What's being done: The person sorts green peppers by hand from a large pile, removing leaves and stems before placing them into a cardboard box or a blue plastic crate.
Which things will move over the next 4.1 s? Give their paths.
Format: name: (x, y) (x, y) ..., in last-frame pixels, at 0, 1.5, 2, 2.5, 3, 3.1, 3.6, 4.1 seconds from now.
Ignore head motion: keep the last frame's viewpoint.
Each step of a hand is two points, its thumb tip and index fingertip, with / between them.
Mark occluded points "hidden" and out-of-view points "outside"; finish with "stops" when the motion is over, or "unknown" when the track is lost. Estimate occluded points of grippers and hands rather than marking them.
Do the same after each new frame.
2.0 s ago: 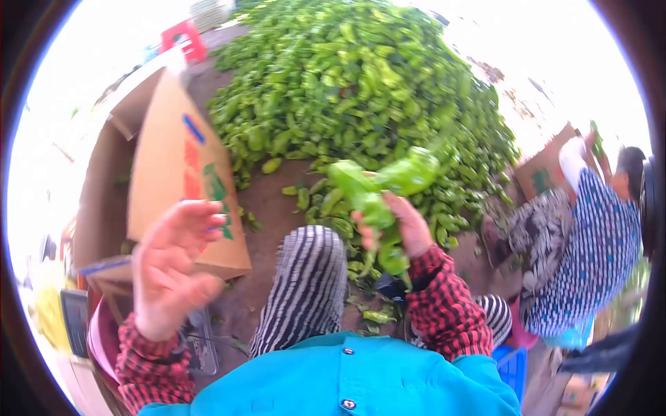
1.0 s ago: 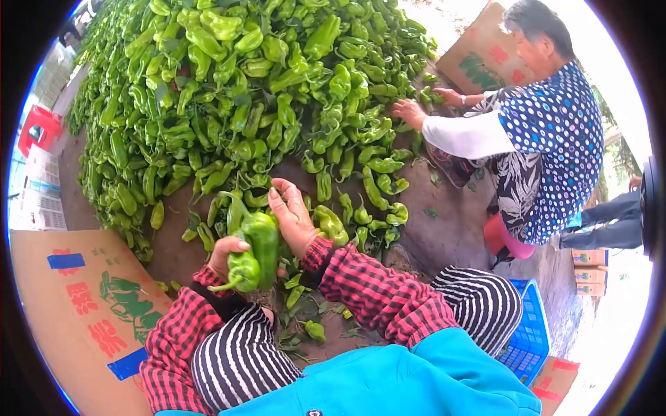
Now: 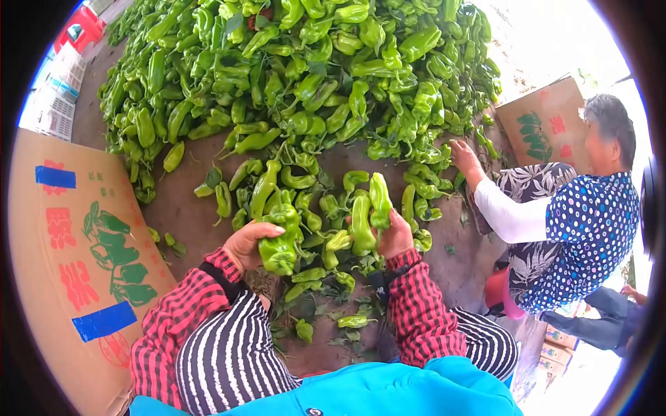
bunch of green peppers: (279, 237) (259, 237) (242, 224) (239, 228) stops
pair of slim green peppers: (369, 213) (336, 239) hidden hidden hidden hidden hidden hidden
small green pepper: (354, 321) (354, 321) (354, 321) (354, 321) (354, 321) (361, 285) (366, 272) hidden
left hand: (278, 229)/(295, 223) (220, 226)/(281, 213) (193, 216)/(247, 194) (184, 218)/(234, 201) (188, 222)/(237, 204) (180, 235)/(233, 207) (183, 225)/(235, 208) (184, 223)/(233, 206)
right hand: (388, 208)/(373, 199) (338, 247)/(346, 228) (303, 327)/(291, 310) (353, 246)/(344, 228) (352, 329)/(348, 318) (352, 315)/(350, 300) (351, 345)/(339, 330) (368, 257)/(387, 250)

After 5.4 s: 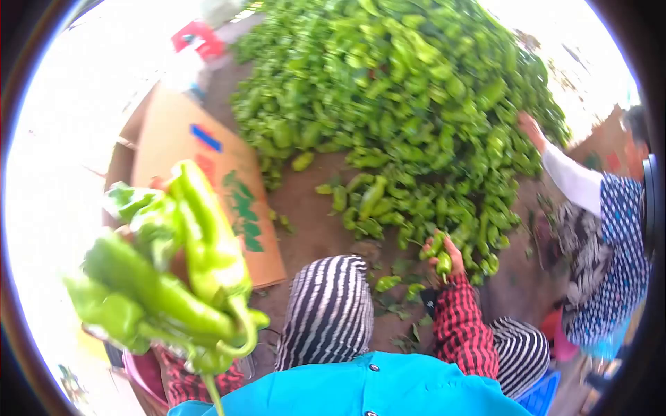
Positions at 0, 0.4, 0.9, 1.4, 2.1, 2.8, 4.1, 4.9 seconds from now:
bunch of green peppers: (172, 276) (75, 199) hidden hidden hidden hidden hidden hidden
bunch of green peppers: (441, 255) (437, 251) (396, 247) (380, 220) (354, 215) (374, 226) (387, 222) (398, 221)
left hand: (69, 283)/(89, 212) (67, 189)/(68, 180) (388, 234)/(373, 195) (383, 230)/(379, 219) (361, 203)/(366, 206) (373, 218)/(385, 217) (376, 211)/(401, 213) (394, 214)/(403, 221)
right hand: (447, 235)/(436, 228) (444, 231)/(437, 228) (414, 212)/(395, 213) (400, 212)/(393, 227) (415, 160)/(425, 155) (387, 229)/(389, 230) (462, 220)/(466, 210) (404, 229)/(415, 207)

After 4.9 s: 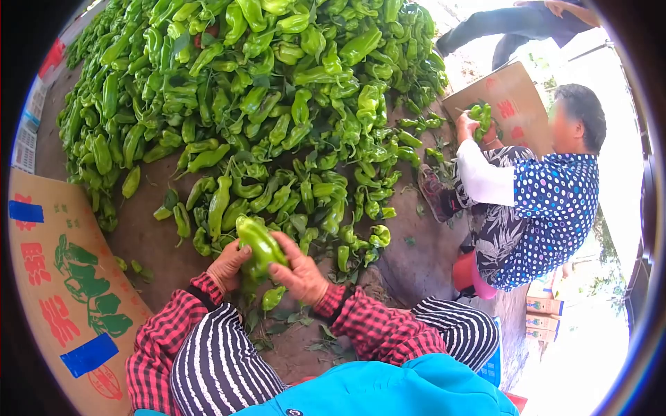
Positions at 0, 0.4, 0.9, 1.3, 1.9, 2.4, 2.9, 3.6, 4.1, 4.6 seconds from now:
bunch of green peppers: (258, 253) (247, 259) (225, 256) (222, 258) (224, 265) (220, 266) (94, 314) hidden hidden hidden
bunch of green peppers: hidden hidden hidden (354, 150) (338, 186) (354, 209) (340, 220) (339, 232) (312, 211) (287, 226)
left hand: (250, 247)/(264, 240) (242, 251)/(258, 243) (200, 243)/(239, 232) (192, 242)/(235, 233) (192, 255)/(241, 231) (190, 254)/(242, 237) (58, 348)/(52, 250) unknown
right hand: (269, 267)/(274, 227) (258, 272)/(261, 240) (338, 147)/(361, 116) (357, 175)/(369, 154) (367, 205)/(338, 207) (358, 224)/(345, 224) (332, 243)/(338, 240) (331, 250)/(336, 250) (326, 232)/(322, 233) (327, 252)/(298, 239)

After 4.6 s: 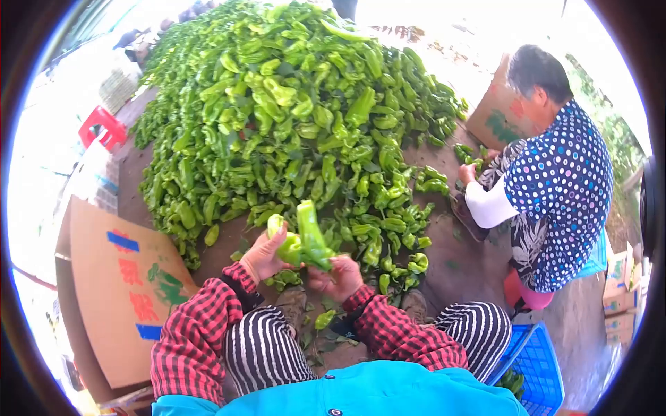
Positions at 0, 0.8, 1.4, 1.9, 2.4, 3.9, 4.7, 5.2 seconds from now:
bunch of green peppers: (304, 241) (283, 256) (299, 263) (299, 259) (296, 277) (148, 296) (96, 360) hidden
pair of curved green peppers: hidden hidden (371, 216) (327, 249) (325, 274) hidden hidden hidden
left hand: (282, 228)/(290, 225) (276, 250)/(285, 241) (293, 262)/(307, 257) (296, 260)/(303, 250) (286, 269)/(302, 261) (136, 309)/(147, 275) (69, 352)/(70, 342) (185, 306)/(182, 287)
right hand: (331, 257)/(313, 251) (365, 199)/(371, 190) (374, 216)/(377, 212) (348, 247)/(324, 243) (326, 270)/(311, 263) (216, 233)/(219, 156) (281, 242)/(278, 219) (376, 216)/(379, 213)

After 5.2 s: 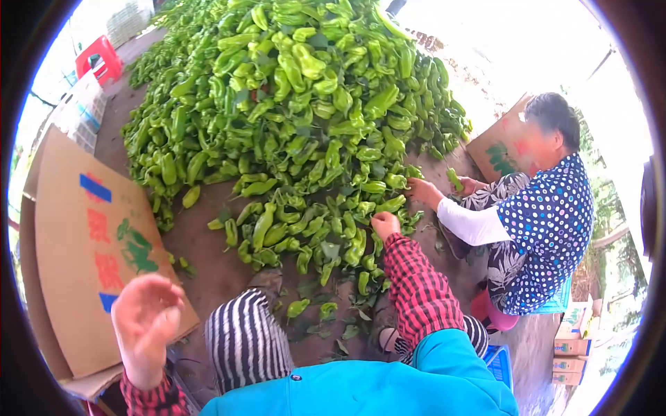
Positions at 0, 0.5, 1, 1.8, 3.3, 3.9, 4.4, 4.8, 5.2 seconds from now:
long-stemmed green pepper: hidden hidden hidden (369, 202) (299, 237) (292, 254) (285, 256) (304, 260) (296, 260)
pair of plump green peppers: hidden hidden hidden hidden hidden hidden (399, 235) (369, 250) (357, 246)
left hand: (172, 312)/(165, 282) (258, 226)/(256, 221) (274, 247)/(275, 244) (313, 241)/(313, 237) (309, 236)/(309, 227) (296, 250)/(302, 243) (290, 254)/(297, 246) (314, 254)/(317, 250) (301, 251)/(318, 248)
right hand: (371, 220)/(373, 217) (394, 177)/(405, 174) (407, 194)/(407, 193) (376, 191)/(365, 196) (345, 237)/(323, 229) (337, 254)/(336, 250) (396, 226)/(407, 225) (389, 226)/(370, 225) (365, 235)/(352, 234)

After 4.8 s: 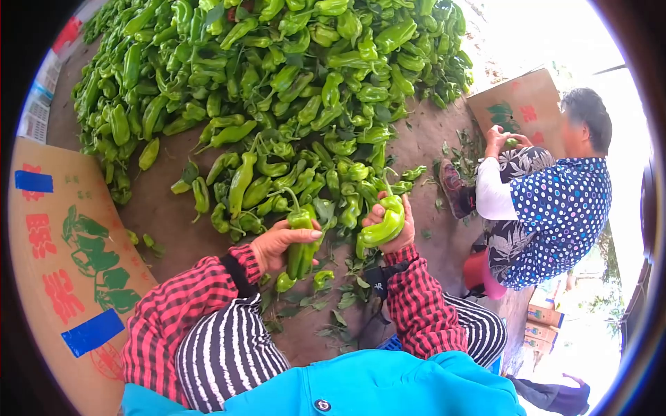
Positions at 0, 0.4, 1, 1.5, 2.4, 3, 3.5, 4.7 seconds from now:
long-stemmed green pepper: (302, 241) (292, 245) (294, 242) (291, 245) (317, 278) (299, 267) (277, 246) (271, 232)
pair of plump green peppers: (382, 224) (366, 218) (347, 233) (354, 230) (573, 308) hidden hidden hidden
left hand: (315, 235)/(316, 227) (300, 234)/(320, 225) (303, 214)/(307, 223) (303, 221)/(305, 228) (319, 272)/(328, 264) (308, 260)/(316, 253) (284, 241)/(293, 231) (277, 208)/(299, 212)
right hand: (407, 195)/(385, 193) (376, 204)/(360, 203) (359, 204)/(337, 214) (360, 211)/(343, 214) (590, 304)/(584, 294) (540, 293)/(536, 299) (418, 158)/(414, 155) (357, 186)/(342, 175)

